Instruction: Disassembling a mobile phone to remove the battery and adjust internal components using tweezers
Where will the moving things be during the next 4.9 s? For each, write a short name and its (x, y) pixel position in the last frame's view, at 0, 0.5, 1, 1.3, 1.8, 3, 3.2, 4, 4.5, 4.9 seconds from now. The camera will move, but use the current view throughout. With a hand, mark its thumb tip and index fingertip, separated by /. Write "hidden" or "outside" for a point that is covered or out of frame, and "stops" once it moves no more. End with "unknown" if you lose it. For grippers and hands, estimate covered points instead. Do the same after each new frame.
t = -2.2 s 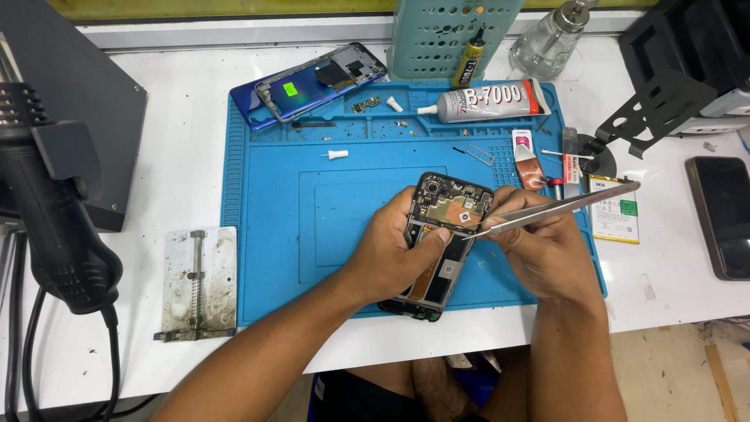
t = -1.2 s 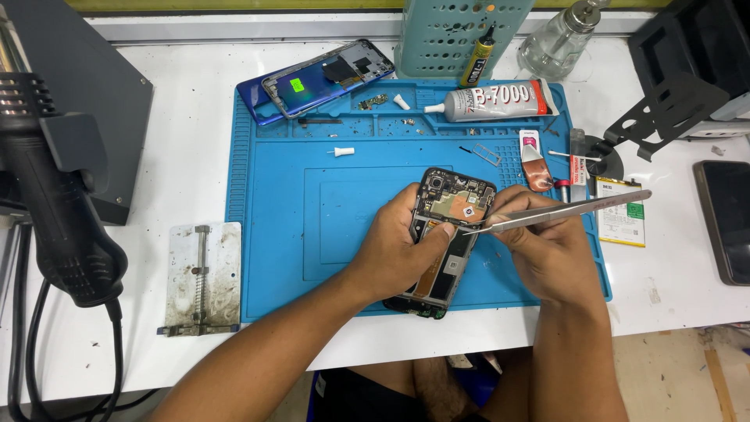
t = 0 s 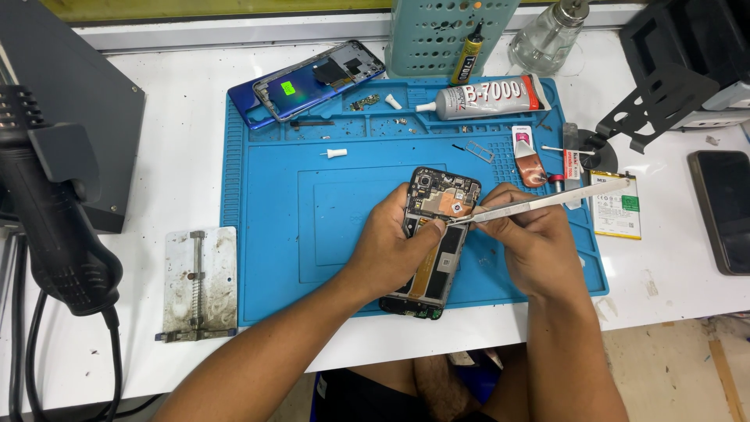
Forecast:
long metal tweezers: (543, 203) (540, 202) (538, 203) (540, 202) (537, 199) (534, 198) (537, 201) (535, 199) (534, 203) (560, 190)
right hand: (475, 212)/(476, 216) (473, 212)/(474, 216) (473, 211)/(473, 214) (473, 210)/(472, 213) (475, 210)/(472, 210) (478, 209)/(476, 212) (474, 207)/(473, 212) (470, 210)/(468, 209) (482, 208)/(477, 215) (510, 199)/(504, 185)

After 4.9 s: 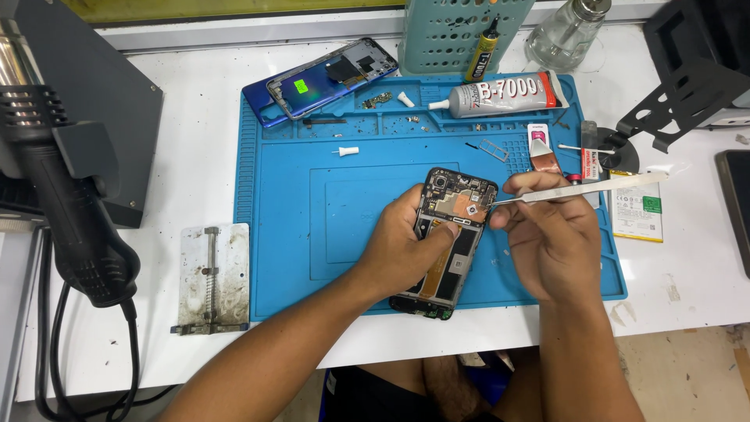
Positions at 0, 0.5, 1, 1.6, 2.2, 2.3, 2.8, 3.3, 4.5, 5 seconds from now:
long metal tweezers: (575, 190) (594, 188) (650, 207) (649, 258) (624, 213) (603, 213) (576, 236) (576, 235) (564, 228) (563, 227)
left hand: (454, 221)/(461, 209) (449, 216)/(458, 192) (447, 215)/(455, 189) (446, 215)/(454, 193) (447, 216)/(455, 191) (448, 217)/(456, 190) (452, 219)/(457, 191) (450, 216)/(457, 190) (450, 217)/(458, 195) (450, 217)/(459, 197)
right hand: (523, 198)/(517, 185) (554, 205)/(553, 190) (601, 223)/(586, 220) (590, 300)/(552, 298) (571, 264)/(565, 233) (549, 249)/(555, 226) (502, 233)/(518, 221) (497, 224)/(512, 217) (489, 217)/(499, 217) (488, 215)/(498, 215)

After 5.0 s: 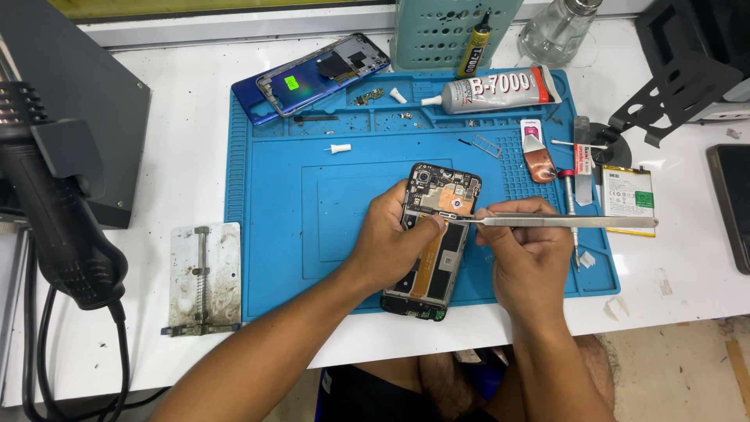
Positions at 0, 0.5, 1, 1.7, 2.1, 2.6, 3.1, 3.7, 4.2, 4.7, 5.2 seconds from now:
long metal tweezers: (555, 222) (555, 220) (553, 217) (556, 219) (552, 213) (551, 215) (589, 219) (572, 207) (559, 205) (564, 201) (574, 205)
right hand: (481, 210)/(490, 210) (478, 211)/(489, 210) (486, 212)/(493, 207) (479, 209)/(487, 209) (482, 211)/(488, 207) (478, 216)/(486, 208) (511, 223)/(534, 207) (510, 243)/(543, 210) (518, 256)/(542, 194) (500, 240)/(542, 187) (505, 220)/(545, 199)

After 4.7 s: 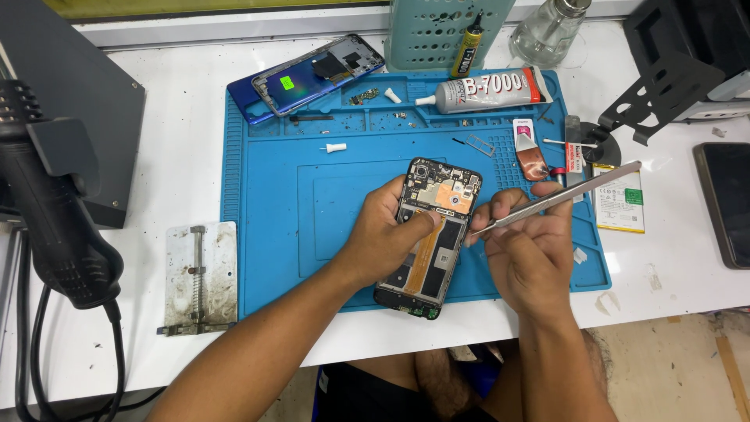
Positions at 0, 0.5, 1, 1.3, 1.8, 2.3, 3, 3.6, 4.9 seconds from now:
long metal tweezers: (557, 198) (567, 202) (572, 223) (566, 223) (562, 224) (552, 215) (548, 211) (554, 216) (557, 235)
right hand: (495, 237)/(536, 184) (500, 217)/(538, 196) (492, 217)/(518, 211) (487, 217)/(513, 212) (482, 216)/(505, 214) (480, 217)/(498, 209) (477, 221)/(492, 211) (485, 216)/(501, 209) (475, 218)/(488, 220)

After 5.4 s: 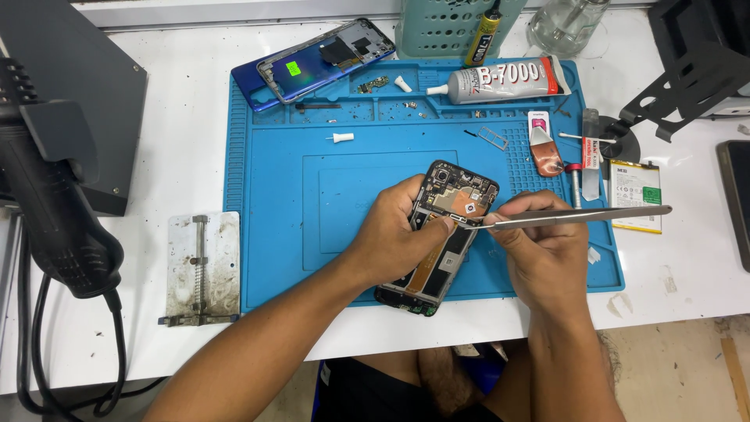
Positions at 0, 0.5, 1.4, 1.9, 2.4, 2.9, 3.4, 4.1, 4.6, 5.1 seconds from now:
long metal tweezers: (567, 218) (563, 212) (578, 250) (577, 246) (574, 242) (564, 226) (559, 219) (577, 237) (577, 244) (571, 237)
right hand: (491, 218)/(503, 213) (495, 221)/(507, 213) (494, 221)/(509, 226) (495, 222)/(513, 224) (495, 220)/(510, 222) (488, 222)/(500, 218) (487, 220)/(497, 213) (497, 218)/(513, 218) (498, 221)/(513, 221) (488, 226)/(501, 221)

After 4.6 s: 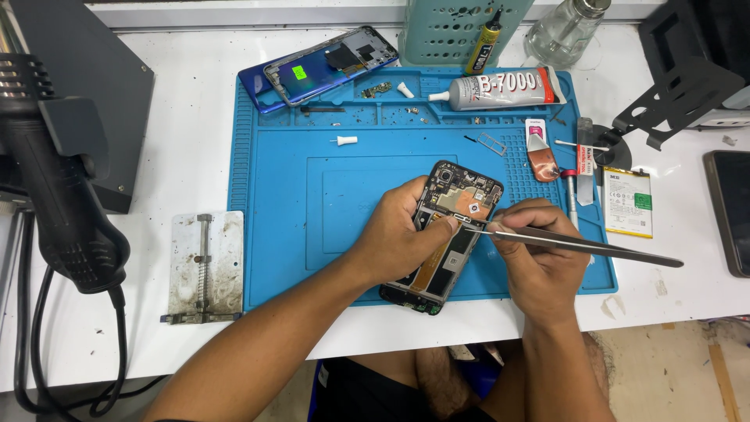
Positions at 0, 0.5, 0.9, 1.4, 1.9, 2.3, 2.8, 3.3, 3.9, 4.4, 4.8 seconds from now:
long metal tweezers: (574, 245) (569, 238) (561, 220) (560, 219) (557, 216) (557, 218) (558, 220) (557, 219) (558, 221) (573, 226) (566, 232)
left hand: (454, 217)/(465, 206) (453, 217)/(463, 211) (455, 220)/(467, 214) (455, 222)/(468, 217) (456, 224)/(468, 220) (458, 224)/(470, 221) (458, 223)/(470, 219) stops
right hand: (498, 222)/(512, 223) (488, 227)/(501, 223) (489, 226)/(498, 218) (490, 226)/(497, 217) (490, 230)/(495, 221) (490, 231)/(494, 221) (489, 229)/(495, 220) (488, 229)/(494, 220) (490, 228)/(494, 220) (496, 228)/(505, 213) (491, 227)/(509, 219)

